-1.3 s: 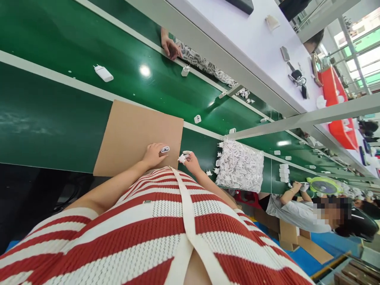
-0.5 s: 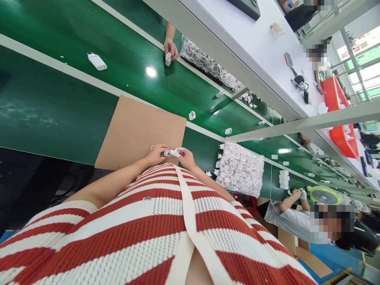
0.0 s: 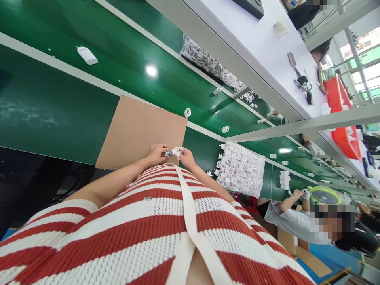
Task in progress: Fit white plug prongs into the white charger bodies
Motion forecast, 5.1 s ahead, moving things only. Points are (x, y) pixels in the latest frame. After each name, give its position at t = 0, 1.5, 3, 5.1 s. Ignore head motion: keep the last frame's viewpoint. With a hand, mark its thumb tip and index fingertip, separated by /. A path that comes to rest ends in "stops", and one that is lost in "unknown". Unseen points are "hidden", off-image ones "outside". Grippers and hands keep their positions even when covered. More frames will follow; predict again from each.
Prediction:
white charger body: (169, 154) (168, 154) (166, 152) (134, 81)
right hand: (174, 154)/(174, 150) (174, 156)/(173, 155) (173, 154)/(175, 147) (218, 158)/(221, 158)

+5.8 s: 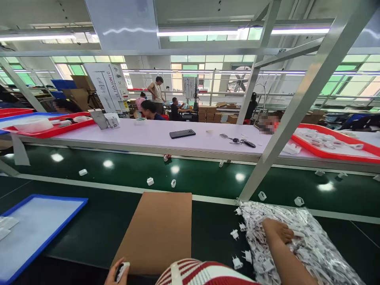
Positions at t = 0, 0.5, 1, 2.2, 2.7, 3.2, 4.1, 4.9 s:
white charger body: hidden outside (155, 259) (155, 230) stops
white charger body: (173, 183) (173, 183) (173, 183) (173, 183) (161, 189) (150, 194) (148, 211) (146, 211)
white plug prong piece: hidden hidden hidden (222, 233) (193, 242) (191, 229) (168, 219) (165, 213)

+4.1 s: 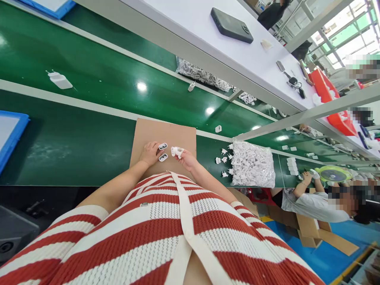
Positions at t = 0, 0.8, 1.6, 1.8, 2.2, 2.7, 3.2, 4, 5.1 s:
white charger body: (163, 146) (164, 147) (164, 147) (163, 147) (164, 147) (162, 147) (162, 149) (160, 142) (173, 133)
white plug prong piece: (176, 151) (162, 142) (163, 145) (161, 145) (158, 144) (156, 143) (156, 143) (162, 139) (198, 104)
left hand: (164, 150)/(163, 146) (163, 150)/(162, 147) (162, 150)/(161, 147) (163, 150)/(162, 147) (162, 150)/(162, 148) (161, 150)/(162, 147) (161, 151)/(162, 148) (161, 144)/(159, 141) (172, 140)/(174, 134)
right hand: (176, 153)/(176, 148) (169, 148)/(165, 145) (170, 147)/(166, 144) (168, 149)/(166, 145) (168, 147)/(165, 148) (165, 146)/(163, 149) (164, 147)/(162, 147) (195, 156)/(202, 149) (180, 143)/(180, 137)

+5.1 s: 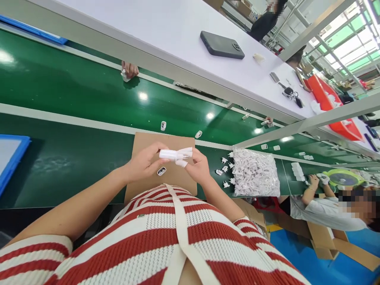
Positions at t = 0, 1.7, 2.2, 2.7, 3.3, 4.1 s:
white charger body: (168, 154) (77, 113) stops
white charger body: (163, 126) (163, 126) (120, 147) (158, 167) (188, 182) (183, 182)
white plug prong piece: (179, 155) hidden hidden hidden (93, 134) (93, 134)
white plug prong piece: hidden hidden hidden (189, 184) (198, 184) (189, 180)
left hand: (167, 160)/(170, 153) (130, 123)/(115, 114) (147, 144)/(146, 139) unknown

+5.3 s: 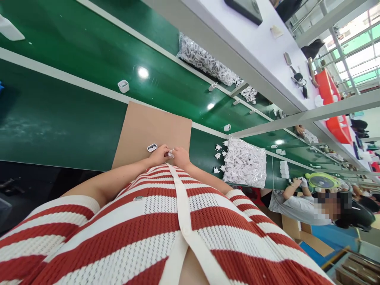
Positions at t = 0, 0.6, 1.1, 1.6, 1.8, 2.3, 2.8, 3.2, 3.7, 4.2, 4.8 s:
white charger body: (170, 154) (154, 98) (129, 75) stops
white charger body: (123, 86) (123, 86) (143, 102) (161, 116) (178, 150) (174, 152) (175, 152) (174, 152) (172, 153) (171, 152) (168, 150)
white plug prong piece: (172, 153) (156, 96) (127, 71) stops
white plug prong piece: hidden hidden (206, 160) (202, 140) (198, 144) (184, 155) (183, 153) (178, 153) (173, 152) (173, 152) (172, 140)
left hand: (172, 157)/(170, 157) (156, 106)/(156, 107) (122, 81)/(103, 63) (161, 120)/(162, 117) (177, 154)/(181, 151) (175, 156)/(174, 153) (175, 157)/(173, 153) (174, 157)/(173, 153) (172, 156)/(172, 154) stops
right hand: (174, 157)/(171, 155) (210, 165)/(216, 165) (206, 162)/(207, 162) (200, 144)/(200, 143) (196, 147)/(197, 146) (183, 156)/(181, 152) (182, 152)/(180, 148) (179, 155)/(177, 154) (175, 155)/(174, 154) (174, 155)/(173, 153) (171, 154)/(168, 151)

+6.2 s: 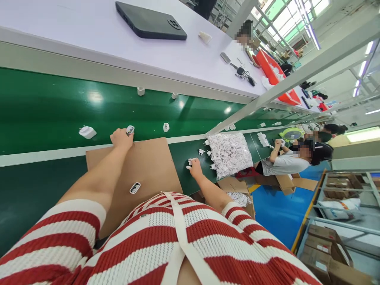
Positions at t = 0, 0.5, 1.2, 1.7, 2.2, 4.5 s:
white charger body: (129, 131) (168, 183) (167, 189) (166, 190) (164, 191) (41, 139)
white charger body: (166, 127) (166, 127) (166, 127) (166, 127) (166, 127) (141, 152)
white plug prong piece: (191, 162) (186, 171) (174, 178) (170, 181) (166, 181) (35, 138)
left hand: (135, 133)/(129, 133) (166, 182)/(167, 177) (168, 185)/(167, 180) (168, 185)/(167, 180) (168, 185)/(167, 182) (141, 155)/(144, 143)
right hand: (190, 165)/(189, 161) (186, 173)/(183, 166) (173, 180)/(171, 174) (172, 184)/(169, 182) (169, 185)/(168, 185) (177, 164)/(178, 166)

